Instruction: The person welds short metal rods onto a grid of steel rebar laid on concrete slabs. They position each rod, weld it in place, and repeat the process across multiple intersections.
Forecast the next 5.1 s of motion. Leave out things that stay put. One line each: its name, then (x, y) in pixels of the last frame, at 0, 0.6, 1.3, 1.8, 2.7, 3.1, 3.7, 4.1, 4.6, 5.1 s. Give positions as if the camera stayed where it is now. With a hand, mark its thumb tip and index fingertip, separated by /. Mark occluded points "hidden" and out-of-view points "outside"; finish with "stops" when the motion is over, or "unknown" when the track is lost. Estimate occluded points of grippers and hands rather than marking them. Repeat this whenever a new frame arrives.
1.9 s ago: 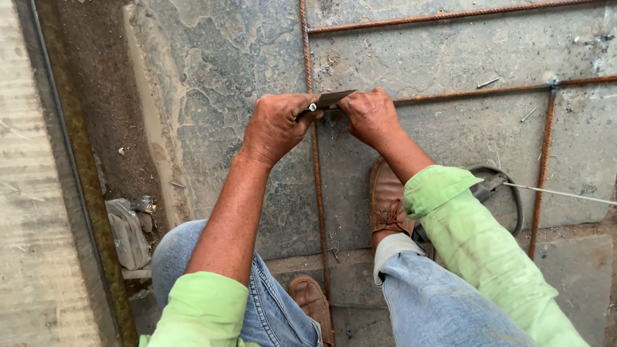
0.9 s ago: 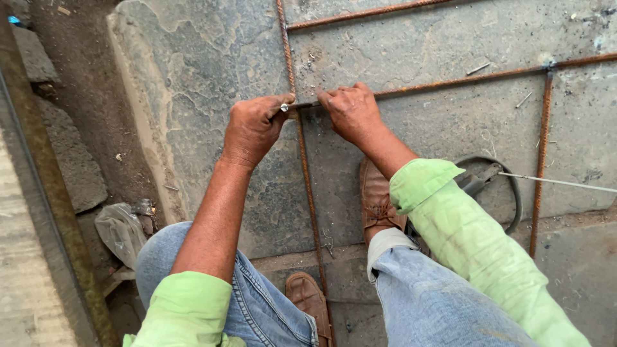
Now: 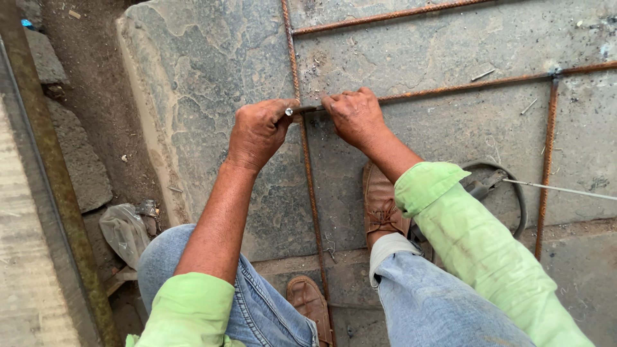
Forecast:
short rusty metal rod: (292, 112) (294, 111) (293, 111) (291, 125) (291, 130) (289, 128) (295, 111) stops
steel try square: (308, 109) (328, 93) (288, 136) (266, 142) (271, 146) (269, 138) (380, 41) outside stops
welding electrode holder with cable: (479, 191) (479, 191) (479, 191) (479, 191) (479, 191) (479, 191) (479, 191) (463, 209) (490, 213) (394, 209)
left hand: (298, 113)/(299, 102) (298, 122)/(288, 100) (294, 131)/(286, 111) (296, 147)/(289, 149) (287, 159)/(287, 141) (297, 149)/(286, 133) (296, 121)/(295, 102) (298, 114)/(296, 98) stops
right hand: (337, 108)/(324, 95) (327, 83)/(323, 83) (292, 87)/(297, 91) (286, 94)/(298, 94) (288, 94)/(297, 96) (288, 92)/(298, 95) (407, 71)/(403, 48) (426, 221)/(468, 209) (472, 233)/(497, 212) (371, 233)/(406, 170)

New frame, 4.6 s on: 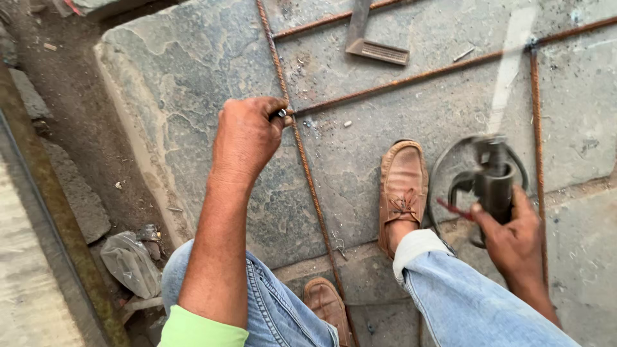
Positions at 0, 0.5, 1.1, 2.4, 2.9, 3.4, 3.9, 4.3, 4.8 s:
welding electrode holder with cable: (495, 183) (398, 181) (396, 183) (391, 178) (388, 180) (388, 180) (419, 171) (415, 202) (428, 195)
left hand: (286, 114)/(286, 100) (285, 116)/(285, 104) (276, 116)/(279, 110) (279, 111)/(279, 115) (284, 117)/(279, 121) (280, 115)/(277, 111) (314, 113)/(303, 76) outside outside
right hand: (476, 210)/(497, 186) (378, 224)/(403, 157) (376, 220)/(400, 160) (375, 218)/(397, 156) (370, 216)/(393, 158) (373, 218)/(393, 157) (400, 189)/(409, 154) (422, 170)/(389, 181) (449, 163)/(410, 169)

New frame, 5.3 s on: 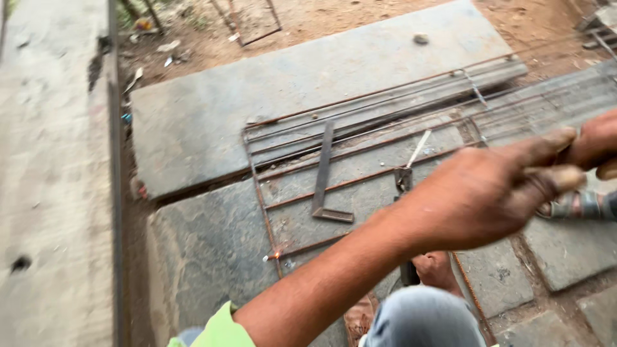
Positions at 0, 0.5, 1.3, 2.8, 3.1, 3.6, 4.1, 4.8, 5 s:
short rusty metal rod: hidden (312, 119) (205, 119) (233, 121) (238, 120) stops
welding electrode holder with cable: (405, 198) (379, 171) (338, 87) (334, 95) (334, 95) (345, 97) stops
left hand: (572, 183)/(572, 130) (316, 134)/(322, 131) (209, 119)/(208, 117) (235, 120)/(236, 120) (240, 121)/(239, 118) stops
right hand: (413, 242)/(416, 215) (381, 193)/(392, 166) (342, 98)/(337, 83) (289, 140)/(283, 119) (328, 139)/(325, 119) (349, 121)/(359, 106) stops

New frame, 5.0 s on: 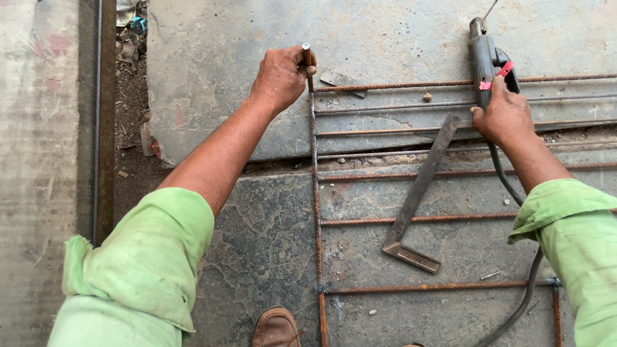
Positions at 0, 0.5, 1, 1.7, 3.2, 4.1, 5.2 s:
welding electrode holder with cable: (484, 66) (560, 54) (435, 165) (376, 174) (354, 185) stops
right hand: (473, 112)/(498, 80) (557, 112)/(536, 80) (434, 197)/(452, 155) (357, 213)/(385, 186) (354, 219)/(377, 177) stops

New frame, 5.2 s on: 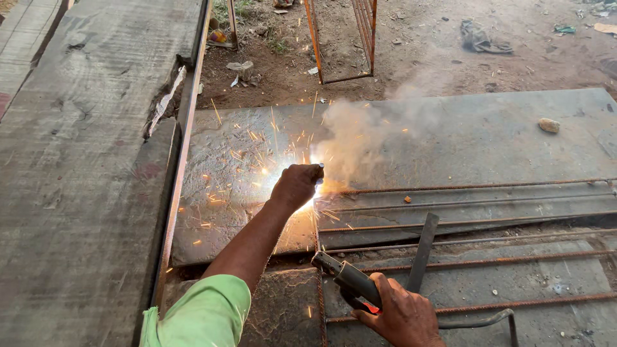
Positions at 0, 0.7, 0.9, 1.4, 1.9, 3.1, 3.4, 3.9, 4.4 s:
steel try square: (420, 264) (420, 264) (420, 264) (420, 264) (420, 264) (377, 289) (378, 152) (345, 162) (334, 163)
welding electrode holder with cable: (353, 280) (355, 283) (367, 290) (439, 166) (421, 183) stops
right hand: (358, 316)/(375, 272) (359, 316)/(373, 276) (368, 322)/(386, 280) (454, 185)/(453, 164) (425, 339)/(436, 322) outside (369, 187)/(365, 183) (347, 191)/(338, 188) (346, 194)/(329, 187)

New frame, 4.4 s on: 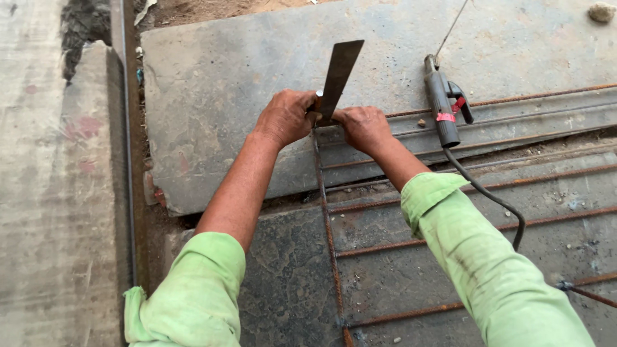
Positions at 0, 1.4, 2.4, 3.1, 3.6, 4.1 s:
steel try square: (335, 85) (421, 107) (339, 72) (334, 77) (328, 80) (325, 82)
right hand: (349, 120)/(330, 114) (338, 102)/(337, 101) (344, 119)/(334, 117) stops

